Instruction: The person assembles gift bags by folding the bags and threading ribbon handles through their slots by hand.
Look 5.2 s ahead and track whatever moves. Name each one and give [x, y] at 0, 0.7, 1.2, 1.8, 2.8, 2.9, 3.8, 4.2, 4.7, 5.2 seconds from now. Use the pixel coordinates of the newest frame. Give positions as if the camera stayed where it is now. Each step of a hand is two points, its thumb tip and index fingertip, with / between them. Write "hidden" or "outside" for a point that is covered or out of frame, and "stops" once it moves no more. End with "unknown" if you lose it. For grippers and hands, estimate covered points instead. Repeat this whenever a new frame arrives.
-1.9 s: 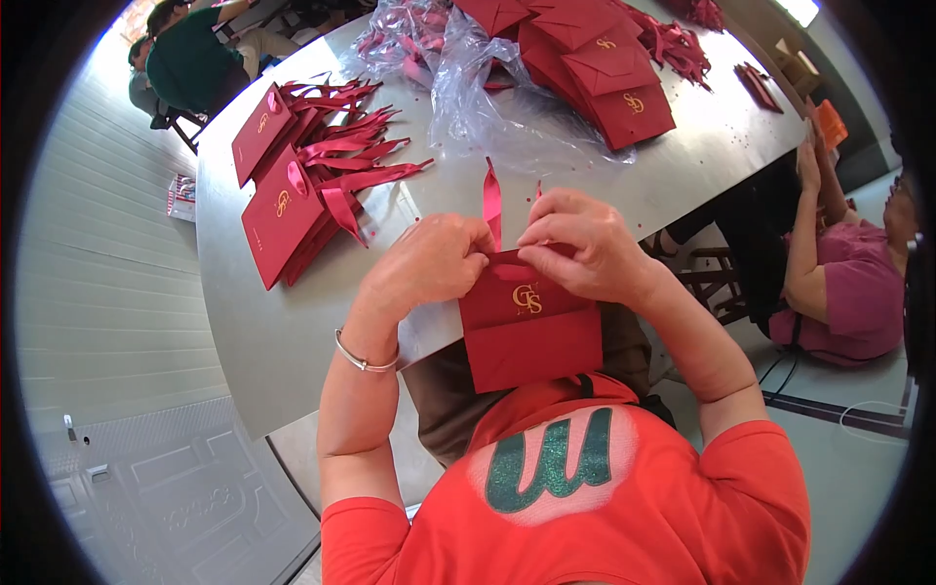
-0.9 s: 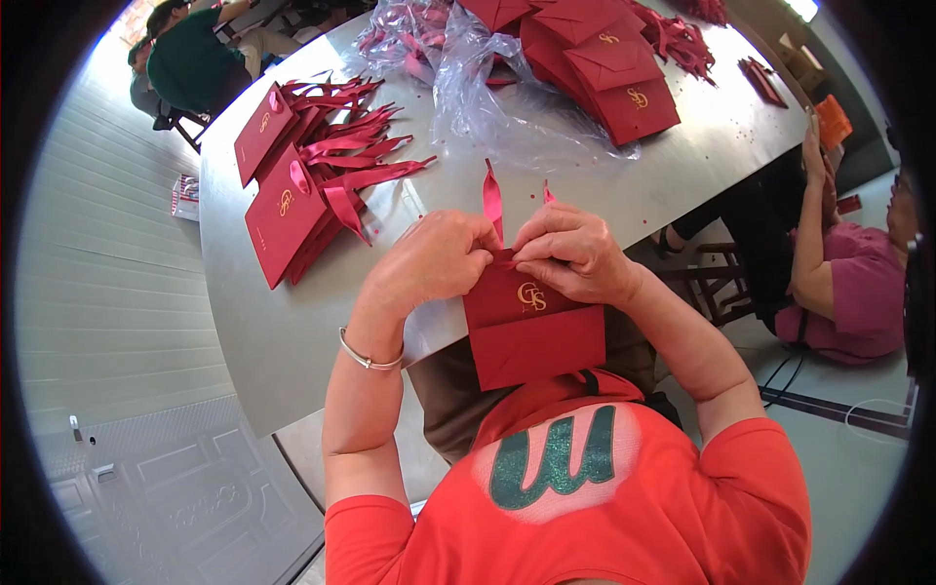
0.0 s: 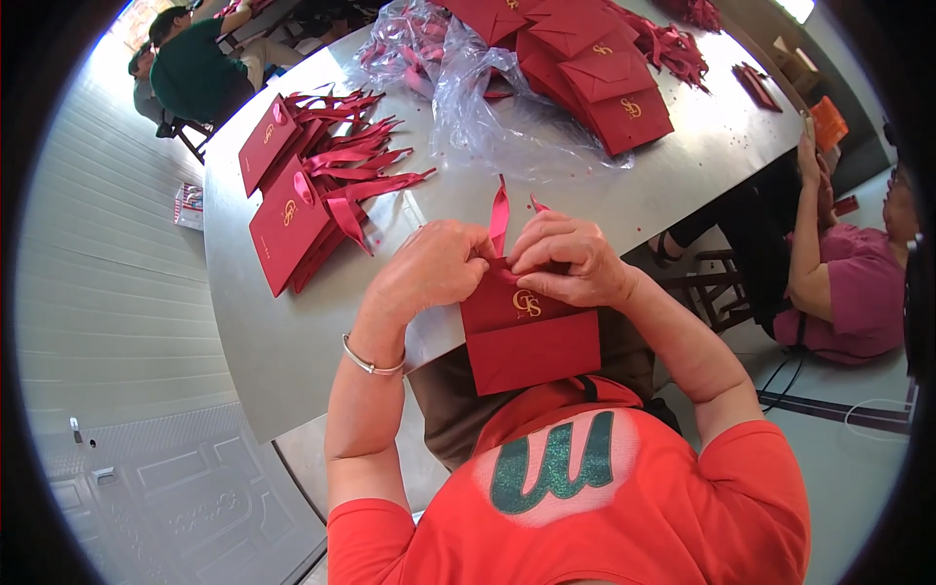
red paper gift bag: [531, 325] [528, 317] [527, 319] [531, 317] [523, 297] stops
pink satin ribbon handle: [505, 271] [513, 270] [516, 275] [522, 262] [497, 247] stops
left hand: [477, 263]/[481, 259] [470, 260]/[476, 250] [503, 250]/[503, 244] [509, 259]/[506, 250] [465, 222]/[443, 224] [465, 223]/[442, 226] [457, 219]/[435, 224] stops
right hand: [524, 277]/[527, 266] [544, 230]/[571, 234] [537, 207]/[556, 214] [537, 191]/[552, 197] [498, 197]/[498, 178] [501, 206]/[497, 186] [548, 169]/[538, 168] [533, 175]/[527, 180] [527, 178]/[525, 184] [523, 184]/[524, 189]

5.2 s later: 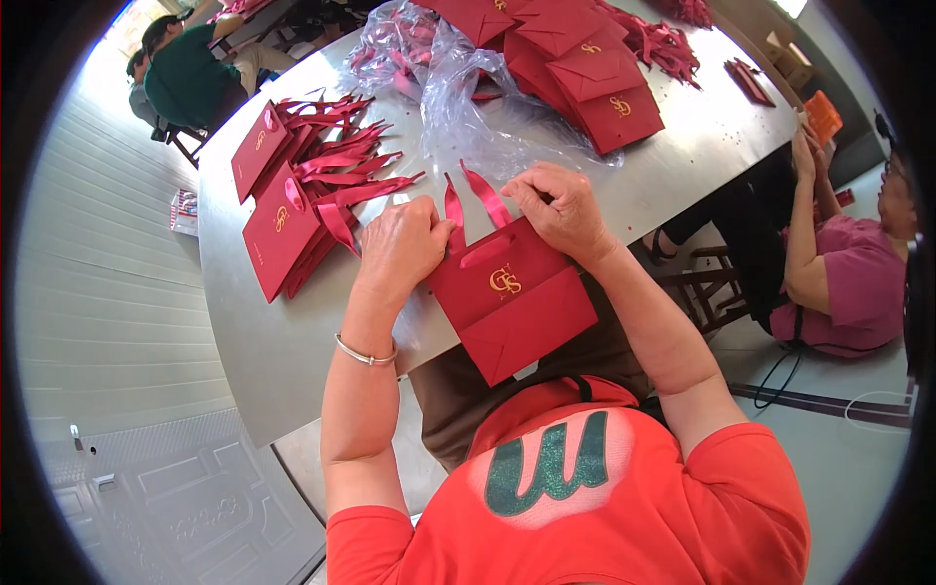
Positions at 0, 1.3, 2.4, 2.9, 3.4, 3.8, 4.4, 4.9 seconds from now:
red paper gift bag: [512, 298] [512, 302] [533, 329] [523, 321] [521, 312] [486, 283] [479, 254] [474, 248]
pink satin ribbon handle: [486, 250] [487, 254] [503, 298] [502, 281] [488, 270] [459, 204] [444, 179] [438, 199]
left hand: [447, 225]/[425, 229] [450, 227]/[428, 228] [482, 255]/[466, 253] [486, 278]/[478, 277] [472, 265]/[474, 264] [436, 234]/[437, 231] [454, 210]/[440, 194] [409, 179]/[406, 173]
right hand: [513, 185]/[514, 190] [507, 193]/[511, 194] [490, 211]/[504, 208] [509, 235]/[527, 236] [494, 219]/[508, 225] [491, 179]/[502, 183] [509, 111]/[508, 109] [511, 109]/[515, 104]

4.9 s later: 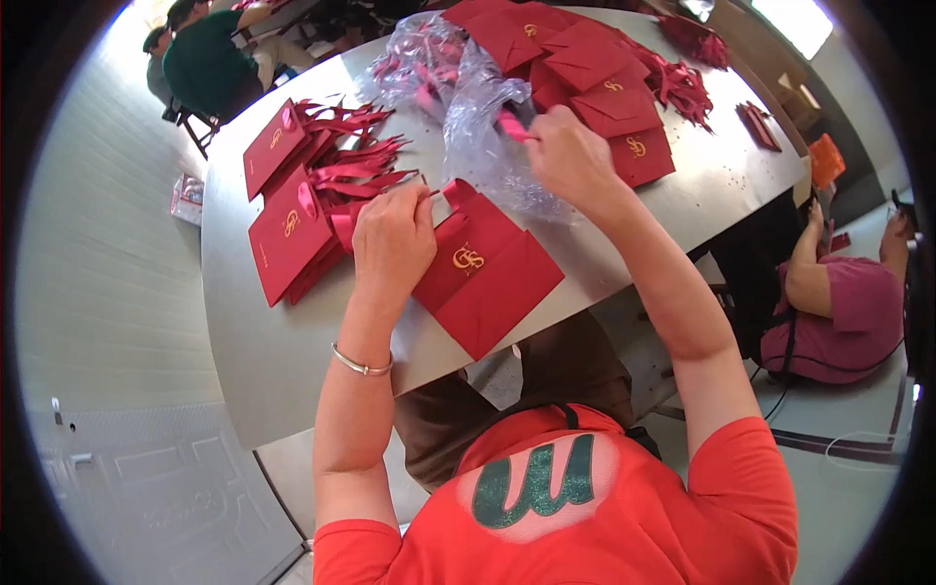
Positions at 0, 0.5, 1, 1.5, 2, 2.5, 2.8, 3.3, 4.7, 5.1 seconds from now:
red paper gift bag: [483, 275] [481, 268] [482, 263] [461, 207] [477, 283] [481, 291] [488, 295] [498, 307] stops
pink satin ribbon handle: [450, 222] [446, 228] [450, 227] [458, 209] [467, 188] [464, 193] [456, 198] [446, 206] [382, 255] [385, 257]
pink satin ribbon handle: [515, 129] [593, 235] [673, 236] [653, 319] [552, 299] [550, 323] [499, 230] [494, 240] [501, 239] [474, 232]
left hand: [425, 199]/[422, 193] [525, 305]/[501, 241] [523, 309]/[507, 234] [458, 255]/[434, 201] [467, 355]/[479, 328] [475, 231]/[472, 222] [477, 231]/[473, 221] [484, 246]/[473, 241] [465, 237]/[478, 227] [471, 241]/[479, 234]
right hand: [530, 139]/[534, 134] [671, 217]/[647, 200] [730, 258]/[740, 200] [709, 220]/[683, 225] [546, 244]/[533, 256] [507, 228]/[497, 219] [504, 237]/[500, 231] [505, 235]/[504, 233] [505, 238]/[508, 235] [490, 253]/[497, 244]

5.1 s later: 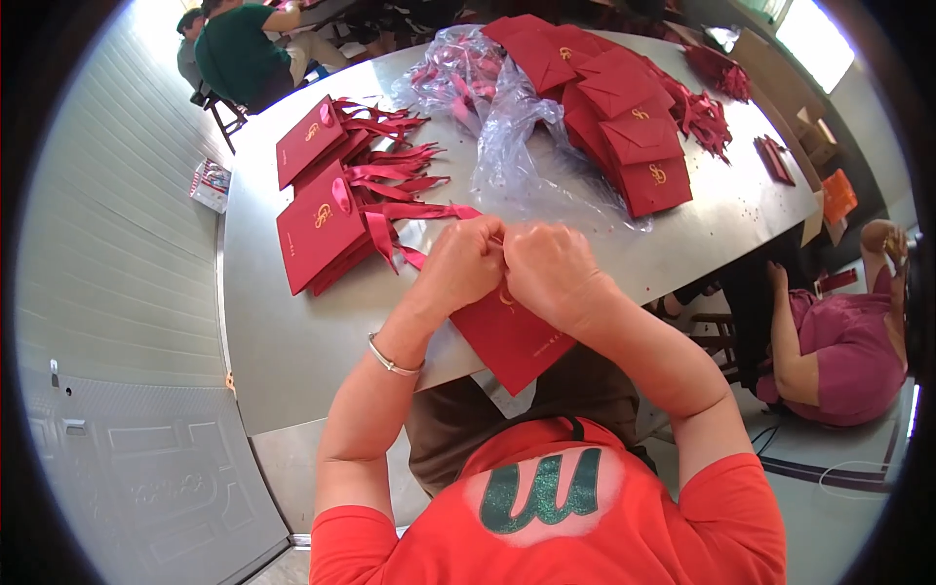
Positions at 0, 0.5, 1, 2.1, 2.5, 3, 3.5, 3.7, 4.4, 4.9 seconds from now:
red paper gift bag: [515, 314] [522, 312] [529, 314] [541, 325] [542, 345] [539, 357] stops
pink satin ribbon handle: [414, 257] [412, 265] [417, 261] [434, 269] [446, 269] [463, 268] stops
pink satin ribbon handle: [500, 243] [519, 247] [549, 287] [554, 306] [554, 331] [551, 353] [554, 327] [553, 323] [555, 331] [554, 331]
left hand: [497, 251]/[504, 245] [494, 249]/[509, 242] [504, 251]/[514, 238] [528, 269]/[533, 257] [539, 282]/[542, 268] [544, 297]/[549, 285] [535, 295]/[542, 283] [533, 297]/[541, 287] stops
right hand: [515, 264]/[521, 256] [521, 252]/[530, 247] [531, 224]/[525, 220] [539, 248]/[523, 248] [551, 265]/[527, 260] [560, 289]/[538, 278] [538, 228]/[531, 218] [527, 215]/[527, 207] [530, 231]/[542, 236] [521, 217]/[530, 222]

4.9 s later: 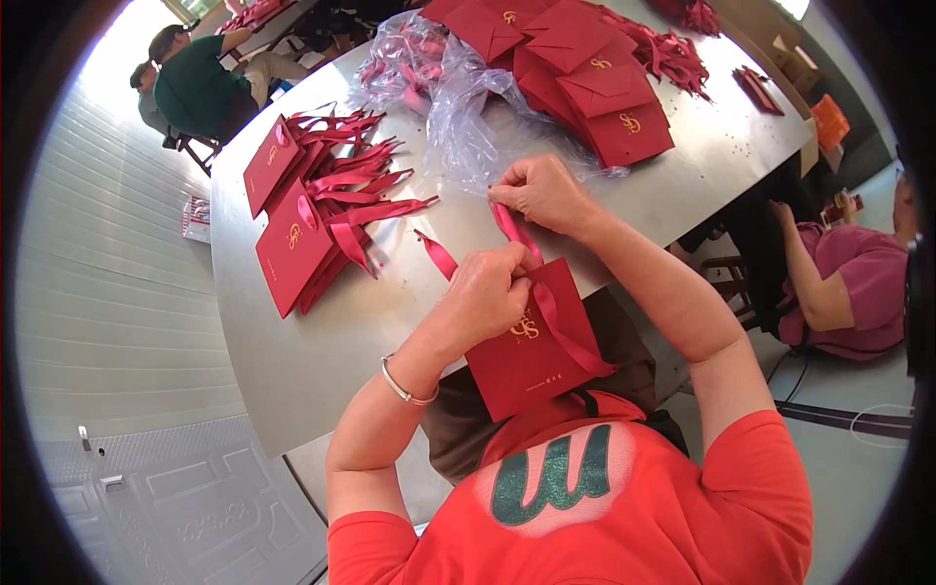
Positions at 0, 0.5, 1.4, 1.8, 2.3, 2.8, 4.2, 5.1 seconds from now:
pink satin ribbon handle: [440, 257] [427, 251] [430, 253] [481, 215] [478, 231] stops
pink satin ribbon handle: [548, 304] [552, 311] [542, 243] [508, 323] [504, 303] [502, 314] [502, 234] [502, 228]
left hand: [519, 278]/[526, 269] [507, 268]/[518, 263] [532, 258]/[528, 254] [495, 263]/[509, 256] [462, 288]/[484, 275] [464, 302]/[478, 286] [460, 294]/[470, 298] [466, 293]/[480, 294]
right hand: [492, 193]/[504, 196] [577, 293]/[559, 291] [533, 258]/[521, 241] [494, 305]/[491, 300] [489, 284]/[489, 281] [496, 298]/[498, 294] [472, 309]/[476, 304] [480, 294]/[485, 288]

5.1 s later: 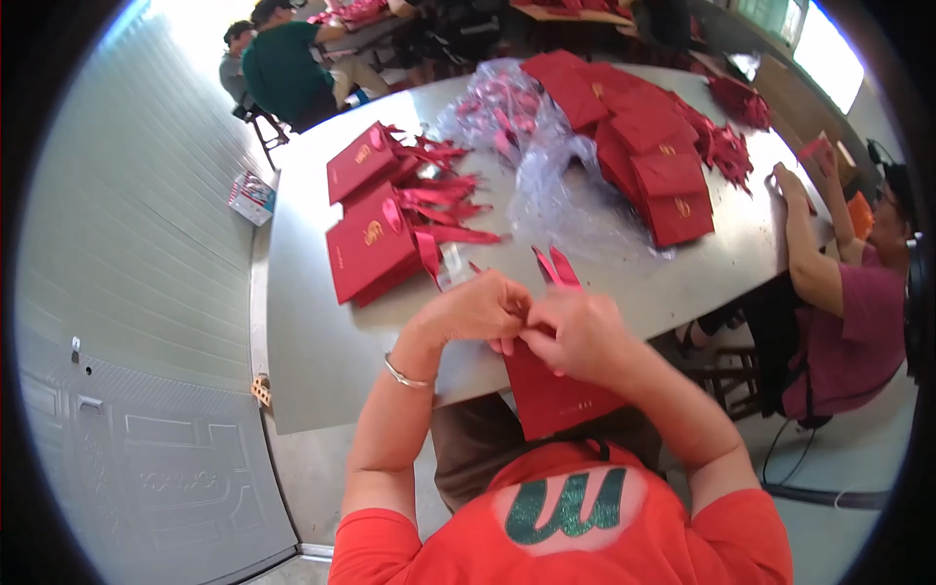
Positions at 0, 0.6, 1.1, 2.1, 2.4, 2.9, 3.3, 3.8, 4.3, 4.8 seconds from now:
pink satin ribbon handle: [547, 268] [522, 275] [500, 282] [503, 285] [508, 285] [506, 284] [500, 281] stops
pink satin ribbon handle: [565, 272] [571, 359] [575, 359] [556, 367] [556, 352] [566, 339] [541, 323] [539, 343] [548, 322] [552, 324]
left hand: [518, 323]/[530, 327] [524, 331]/[528, 324] [528, 333]/[525, 324] [523, 338]/[528, 328] [537, 352]/[553, 324] [551, 345]/[548, 344] [528, 334]/[512, 300] [534, 347]/[509, 314] [540, 347]/[512, 316] [543, 346]/[514, 315]
right hand: [533, 326]/[538, 321] [549, 314]/[531, 310] [541, 324]/[531, 321] [523, 299]/[524, 281] [518, 277]/[521, 261] [508, 272]/[514, 259] [508, 271]/[515, 260] [499, 258]/[503, 249] [496, 245]/[491, 240] [544, 272]/[534, 263]

